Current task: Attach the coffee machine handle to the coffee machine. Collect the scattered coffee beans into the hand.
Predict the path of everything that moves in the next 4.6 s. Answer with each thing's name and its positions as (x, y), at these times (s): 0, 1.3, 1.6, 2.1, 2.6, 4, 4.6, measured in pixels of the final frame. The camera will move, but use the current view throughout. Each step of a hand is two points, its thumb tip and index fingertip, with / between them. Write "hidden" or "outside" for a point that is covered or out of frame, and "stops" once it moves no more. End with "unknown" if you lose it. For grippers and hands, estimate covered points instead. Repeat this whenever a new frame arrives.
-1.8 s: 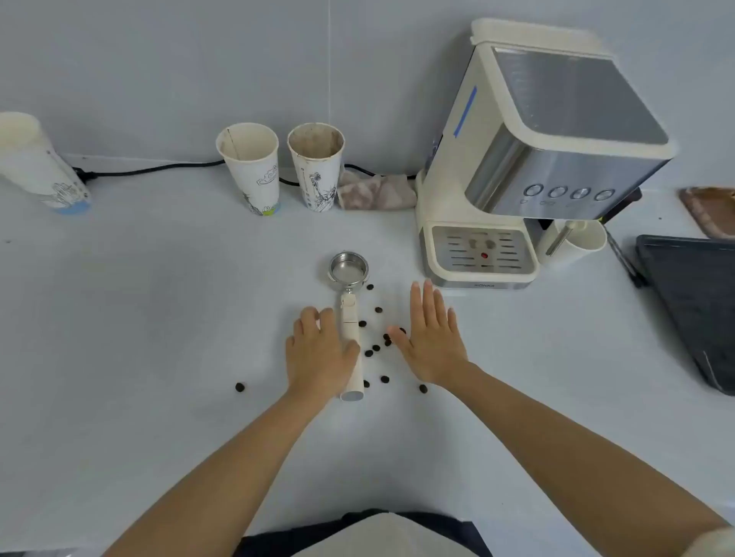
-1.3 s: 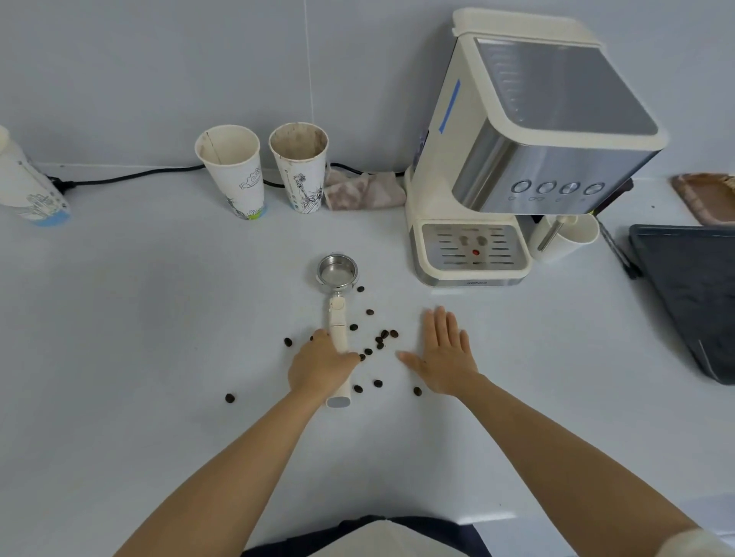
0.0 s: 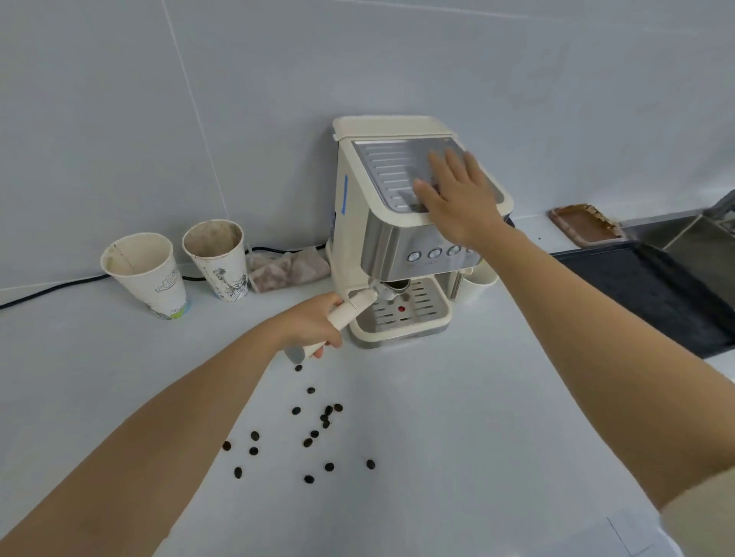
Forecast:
portafilter with cream handle: (348, 311) (348, 277) (357, 287) (393, 304) (416, 302) stops
left hand: (341, 342)/(348, 310) (343, 300)/(362, 276) (356, 310)/(365, 286) (406, 333)/(401, 312) (435, 333)/(428, 322) (185, 419)/(151, 370) outside/(131, 509)
right hand: (413, 181)/(428, 154) (411, 185)/(423, 176) (410, 185)/(423, 179) (410, 184)/(423, 178) (410, 185)/(424, 180) (304, 321)/(322, 243) (351, 476)/(366, 408)

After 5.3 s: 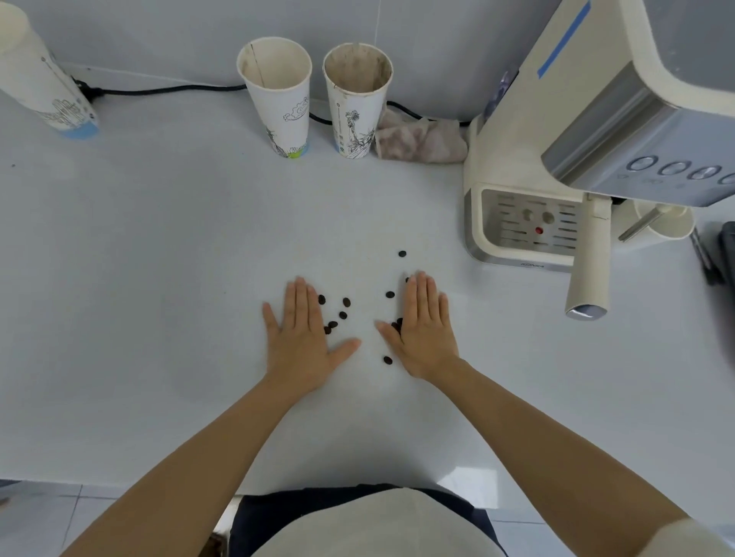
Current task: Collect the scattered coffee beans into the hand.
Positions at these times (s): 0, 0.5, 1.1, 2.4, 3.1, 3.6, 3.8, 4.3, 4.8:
dark roasted coffee beans: (365, 316) (365, 292) (360, 329) hidden hidden hidden (339, 383) (313, 388) (316, 381)
left hand: (358, 339)/(307, 283) (372, 297)/(356, 251) (361, 353)/(342, 318) (320, 343)/(352, 353) (318, 328)/(359, 340) (355, 338)/(376, 332) (350, 345)/(367, 349) (319, 347)/(346, 362) (324, 347)/(350, 360)
right hand: (381, 320)/(415, 275) (374, 286)/(381, 245) (360, 349)/(373, 324) (358, 310)/(373, 339) (346, 280)/(366, 316) (338, 333)/(348, 361) (346, 334)/(350, 350) (365, 329)/(396, 308) (383, 301)/(399, 318)

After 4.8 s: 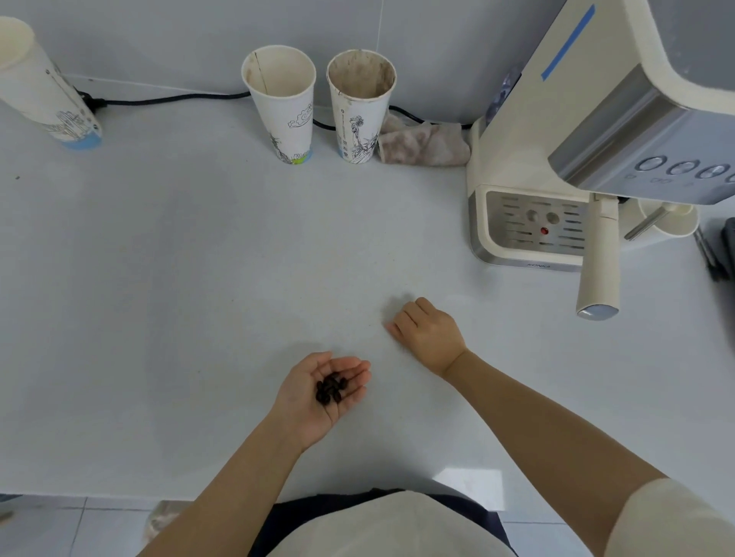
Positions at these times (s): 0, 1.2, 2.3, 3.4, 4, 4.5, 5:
dark roasted coffee beans: (331, 388) (358, 378) (371, 381) (350, 387) stops
left hand: (334, 353)/(362, 366) (361, 347)/(389, 358) (378, 354)/(408, 369) (356, 358)/(387, 370) (356, 353)/(387, 363) (359, 352)/(390, 364) (361, 356)/(382, 354)
right hand: (392, 305)/(407, 322) (398, 297)/(417, 323) (403, 308)/(406, 318) (404, 334)/(405, 334) (414, 337)/(410, 342) (423, 343)/(425, 343) (369, 368)/(361, 363)

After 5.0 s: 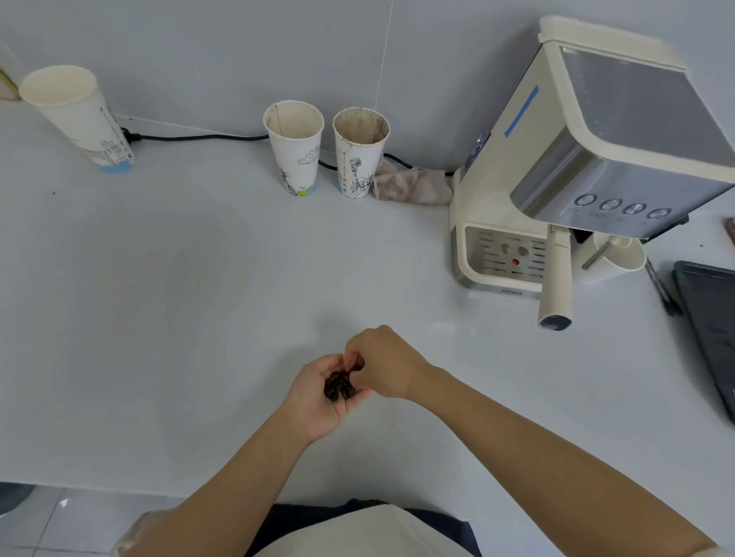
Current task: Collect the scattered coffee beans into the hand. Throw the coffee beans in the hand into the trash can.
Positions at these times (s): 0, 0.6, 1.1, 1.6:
dark roasted coffee beans: (339, 385) (250, 460) outside outside
left hand: (349, 361)/(368, 359) (234, 431)/(264, 413) outside outside
right hand: (356, 370)/(349, 367) (282, 400)/(266, 396) outside outside

